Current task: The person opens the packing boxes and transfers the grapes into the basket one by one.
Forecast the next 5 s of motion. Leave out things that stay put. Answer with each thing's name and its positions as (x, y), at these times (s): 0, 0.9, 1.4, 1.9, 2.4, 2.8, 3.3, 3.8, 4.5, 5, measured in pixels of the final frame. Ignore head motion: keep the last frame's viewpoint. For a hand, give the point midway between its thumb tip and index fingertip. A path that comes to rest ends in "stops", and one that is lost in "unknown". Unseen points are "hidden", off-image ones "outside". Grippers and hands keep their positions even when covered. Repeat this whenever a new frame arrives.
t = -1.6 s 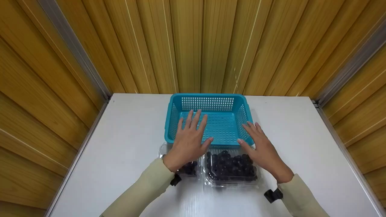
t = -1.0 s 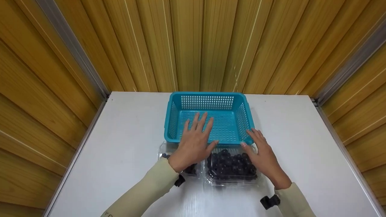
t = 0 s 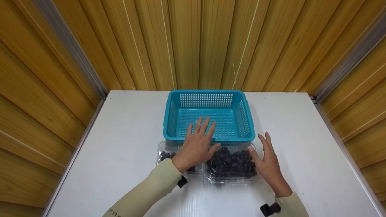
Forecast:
left hand: (220, 135) (226, 146) (230, 153) (232, 158) (234, 162) (236, 166) (235, 172) stops

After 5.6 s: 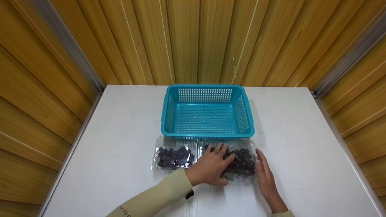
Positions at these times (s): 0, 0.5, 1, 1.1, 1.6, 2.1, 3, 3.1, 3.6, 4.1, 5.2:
left hand: (235, 170) (236, 170) (236, 170) (236, 170) (236, 169) (237, 169) (238, 167) (238, 166) (238, 163) (238, 160) (239, 152)

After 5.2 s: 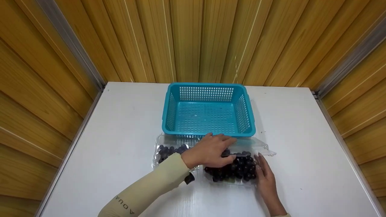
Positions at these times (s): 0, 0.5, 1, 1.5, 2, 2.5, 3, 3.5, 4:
left hand: (239, 151) (240, 147) (239, 143) (239, 139) (237, 135) (235, 133) (233, 131) (233, 128) (237, 129)

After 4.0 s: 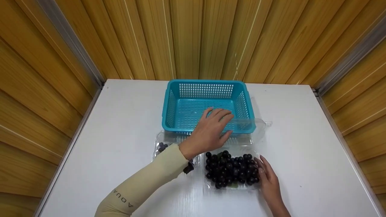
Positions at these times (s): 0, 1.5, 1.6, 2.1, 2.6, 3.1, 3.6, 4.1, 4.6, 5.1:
left hand: (237, 126) (235, 157) (235, 158) (230, 165) (226, 169) (225, 174) (226, 176) (226, 182) (229, 172) (230, 172)

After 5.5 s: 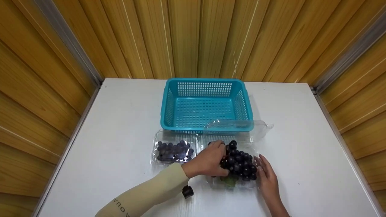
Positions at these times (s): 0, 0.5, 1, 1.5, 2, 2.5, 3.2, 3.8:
bunch of dark grapes with a green leaf: (236, 162) (237, 161) (237, 159) (239, 156) (240, 152) (240, 148) (240, 141) (236, 132)
left hand: (229, 167) (229, 166) (229, 163) (229, 161) (230, 156) (229, 152) (229, 147) (223, 139)

